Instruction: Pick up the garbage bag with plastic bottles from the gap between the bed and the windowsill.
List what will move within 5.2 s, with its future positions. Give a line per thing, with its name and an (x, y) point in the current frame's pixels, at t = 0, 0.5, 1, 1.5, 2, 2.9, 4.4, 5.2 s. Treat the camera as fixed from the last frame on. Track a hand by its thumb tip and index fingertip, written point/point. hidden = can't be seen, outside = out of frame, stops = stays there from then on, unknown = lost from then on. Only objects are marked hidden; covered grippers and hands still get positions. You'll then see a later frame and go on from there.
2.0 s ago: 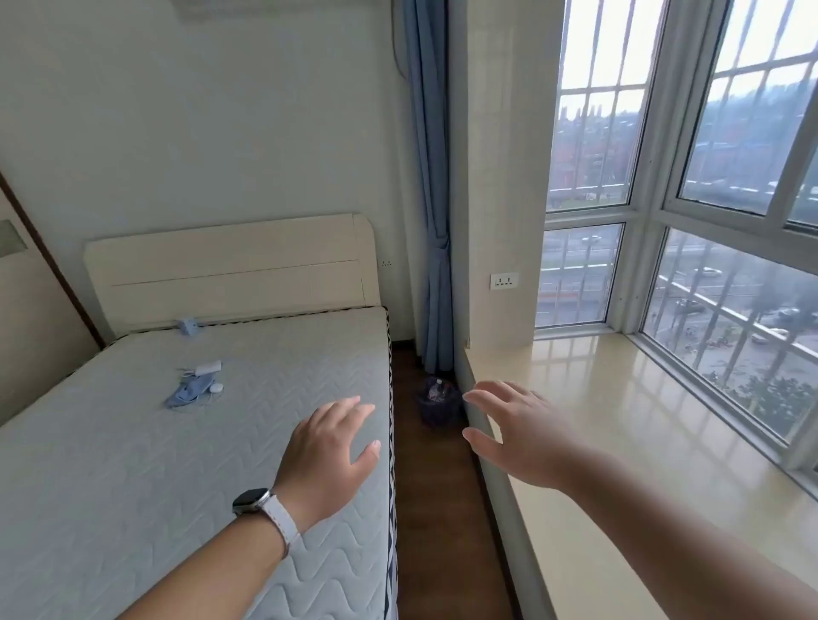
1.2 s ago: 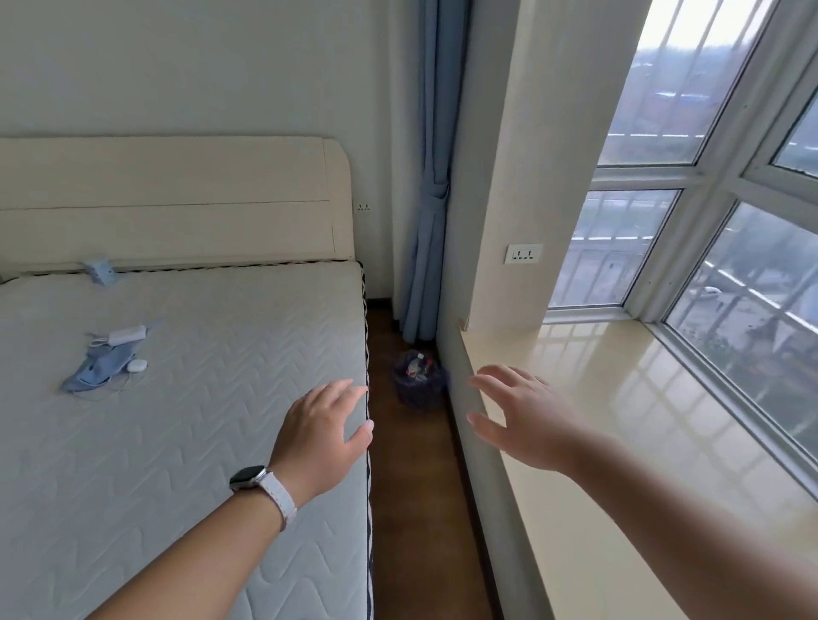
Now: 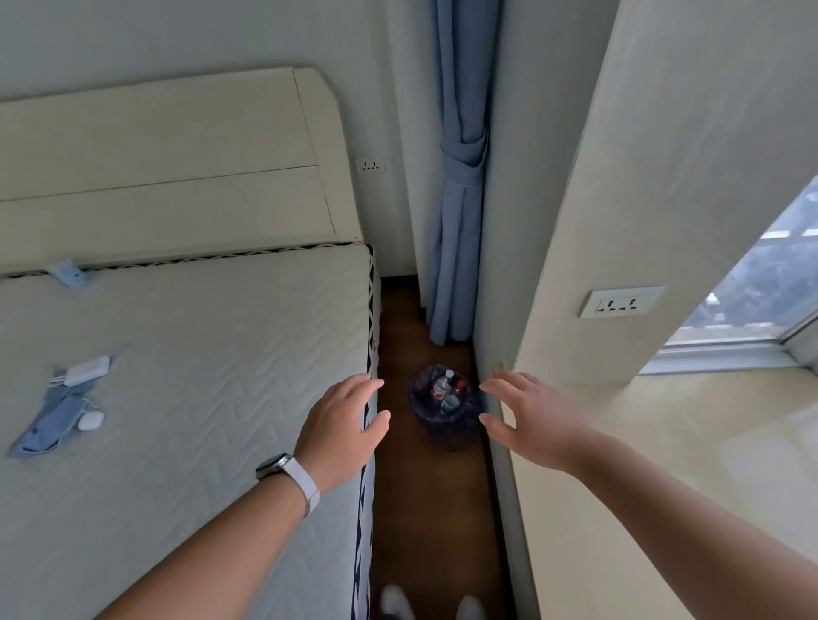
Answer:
left hand: (384, 409)/(381, 378) (370, 327)/(371, 313) (387, 305)/(387, 295) (417, 357)/(416, 355) (424, 371)/(422, 373) (421, 369)/(421, 369) (424, 381)/(429, 387) (429, 382)/(427, 386)
right hand: (482, 413)/(480, 384) (434, 329)/(437, 313) (426, 303)/(432, 297) (444, 365)/(447, 370) (466, 400)/(465, 401) (465, 403)/(463, 407) (471, 414)/(471, 416) (466, 409)/(469, 409)

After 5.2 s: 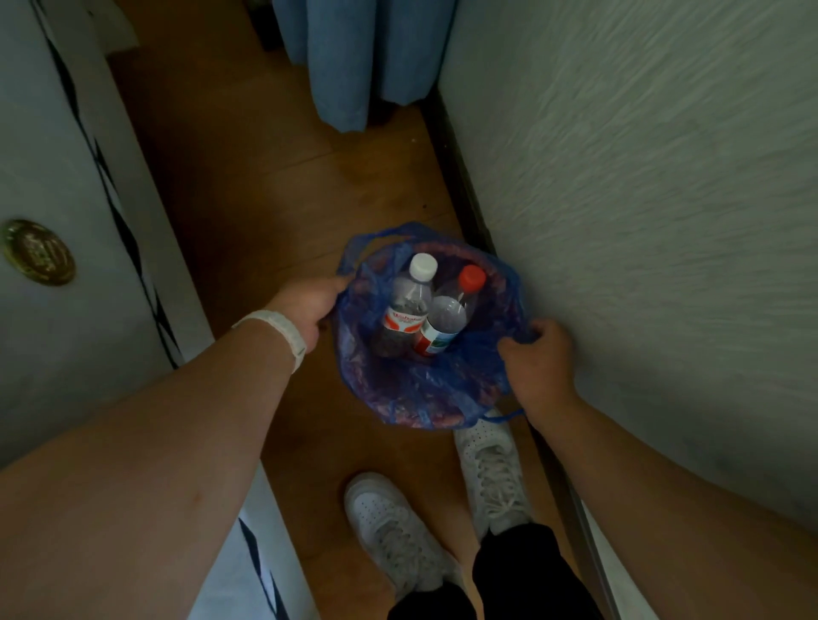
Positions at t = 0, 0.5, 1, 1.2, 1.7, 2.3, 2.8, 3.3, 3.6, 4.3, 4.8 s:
blue garbage bag with plastic bottles: (429, 326) (421, 315) (405, 314) (405, 312) (394, 309) (397, 326) (405, 330) (426, 343) (427, 345) (400, 332) (398, 317)
left hand: (363, 278)/(362, 292) (340, 253)/(342, 252) (371, 279)/(351, 245) (345, 307)/(346, 285) (344, 315)/(325, 297) (355, 366)/(360, 350) (343, 344)/(360, 342) (388, 259)/(321, 244) (359, 291)/(354, 290) (311, 263)/(314, 266) (340, 231)/(332, 227)
right hand: (498, 339)/(507, 336) (510, 323)/(504, 331) (447, 351)/(462, 312) (450, 375)/(472, 356) (456, 365)/(461, 350) (475, 338)/(466, 328) (467, 331)/(474, 341) (467, 348)/(480, 355) (469, 346)/(482, 352) (458, 336)/(465, 346) (458, 325)/(461, 333)

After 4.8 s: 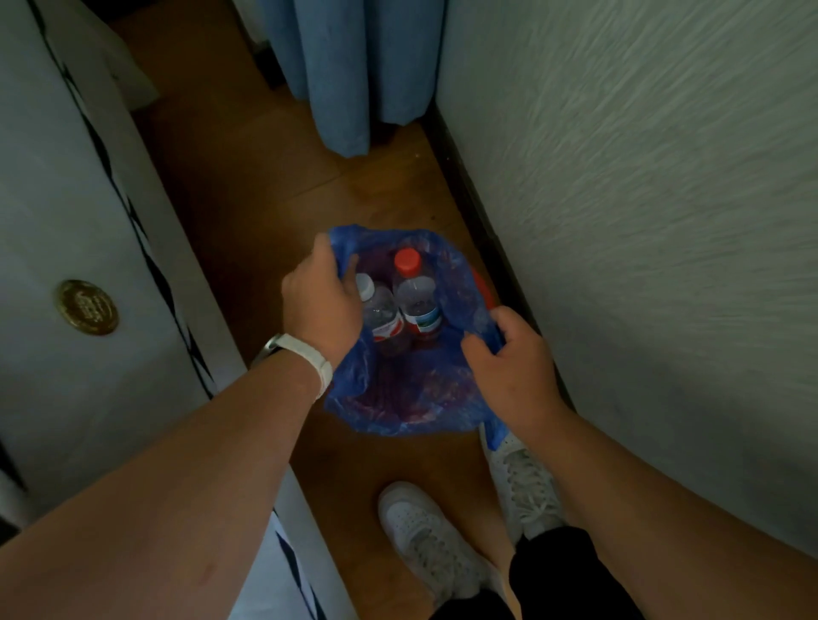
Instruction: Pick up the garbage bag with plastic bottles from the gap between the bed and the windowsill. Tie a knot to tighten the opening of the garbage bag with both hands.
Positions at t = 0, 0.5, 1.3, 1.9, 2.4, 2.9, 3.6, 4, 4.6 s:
blue garbage bag with plastic bottles: (410, 334) (419, 319) (381, 372) hidden hidden hidden hidden hidden hidden
left hand: (349, 256)/(341, 253) (385, 257)/(375, 249) (176, 248)/(156, 318) unknown
right hand: (468, 337)/(473, 344) (466, 315)/(467, 325) (534, 293)/(512, 282) unknown

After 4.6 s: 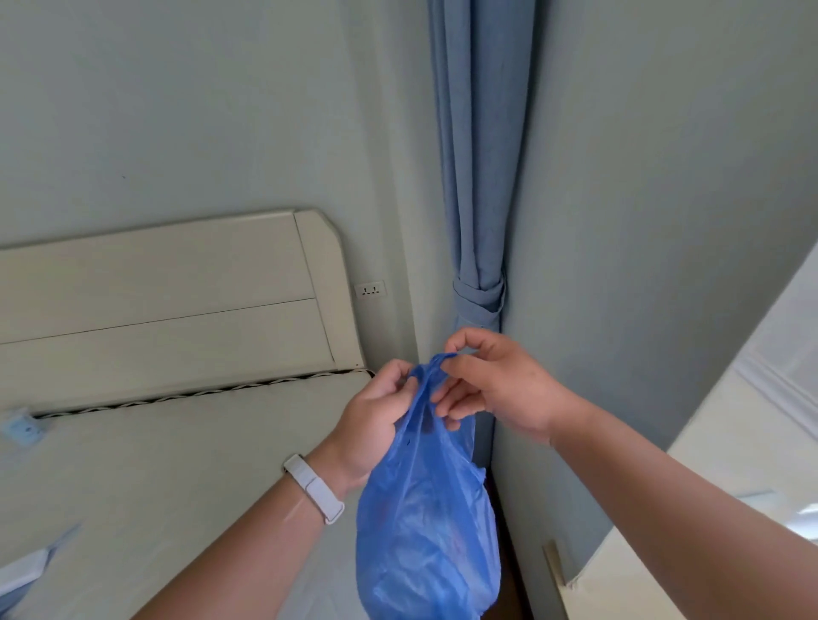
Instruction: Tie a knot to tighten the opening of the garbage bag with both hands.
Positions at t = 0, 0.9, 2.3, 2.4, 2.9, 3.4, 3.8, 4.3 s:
blue garbage bag with plastic bottles: (426, 505) (324, 492) (388, 467) (394, 468) (393, 435) (404, 452) (392, 477) (373, 502)
left hand: (420, 381)/(430, 392) (343, 398)/(320, 401) (374, 358)/(364, 389) (362, 360)/(357, 391) (300, 394)/(276, 406) (384, 374)/(379, 372) (374, 366)/(374, 370) (349, 394)/(355, 389)
right hand: (440, 363)/(446, 365) (346, 355)/(344, 360) (400, 364)/(393, 380) (405, 358)/(398, 372) (484, 359)/(482, 374) (381, 347)/(377, 358) (369, 369)/(370, 358) (380, 470)/(369, 416)

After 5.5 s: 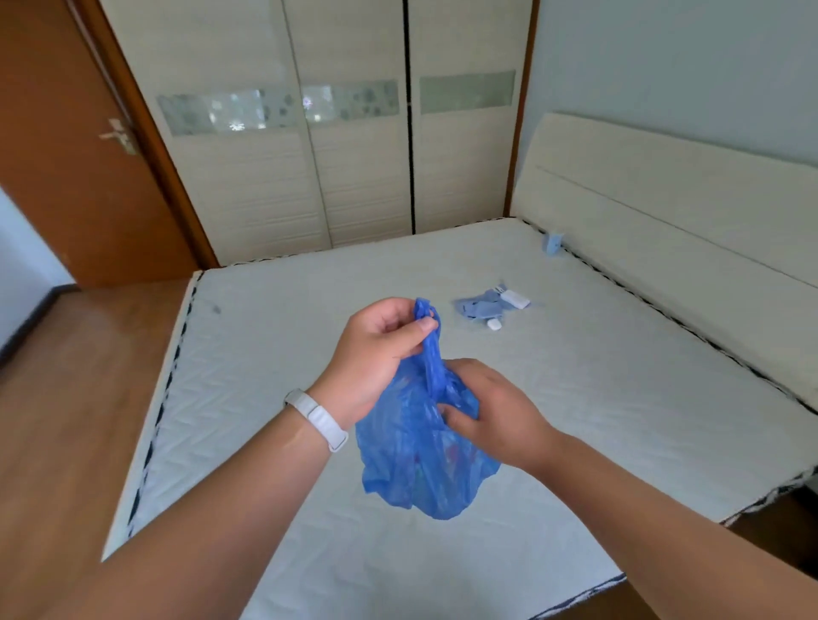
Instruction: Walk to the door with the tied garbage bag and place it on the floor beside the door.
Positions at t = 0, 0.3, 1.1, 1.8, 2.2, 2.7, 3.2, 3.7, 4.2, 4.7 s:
blue garbage bag with plastic bottles: (423, 435) (204, 513) outside outside outside outside outside outside outside outside
left hand: (430, 324)/(433, 322) (192, 382)/(197, 378) outside outside outside outside outside outside outside outside
right hand: (441, 407)/(434, 366) (241, 466)/(230, 423) outside outside outside outside outside outside outside outside

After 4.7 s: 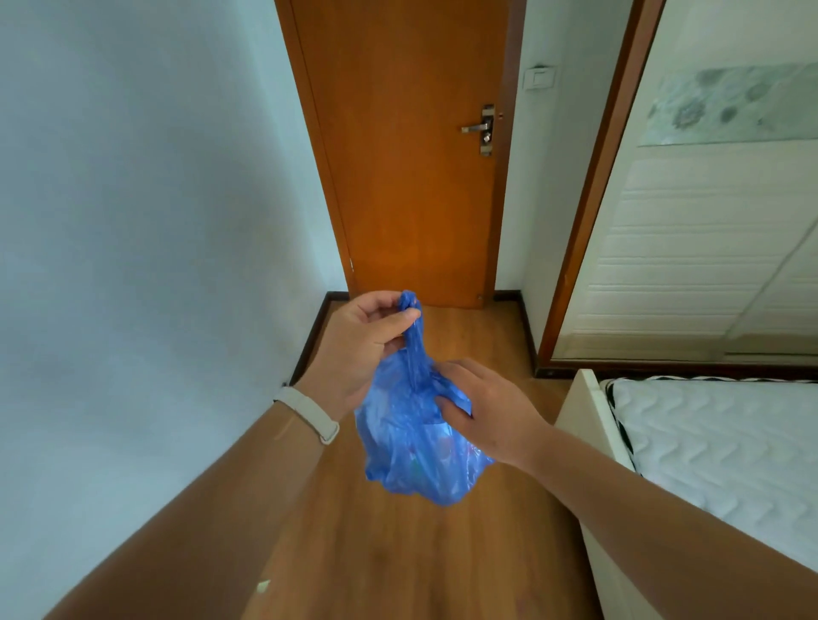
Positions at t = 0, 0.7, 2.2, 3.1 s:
blue garbage bag with plastic bottles: (419, 426) (361, 262) (356, 181) (345, 232)
left hand: (414, 315)/(417, 302) (365, 197)/(368, 192) (349, 151)/(350, 152) (341, 217)/(341, 216)
right hand: (437, 397)/(430, 369) (380, 253)/(380, 242) (363, 182)/(362, 179) (354, 238)/(352, 237)

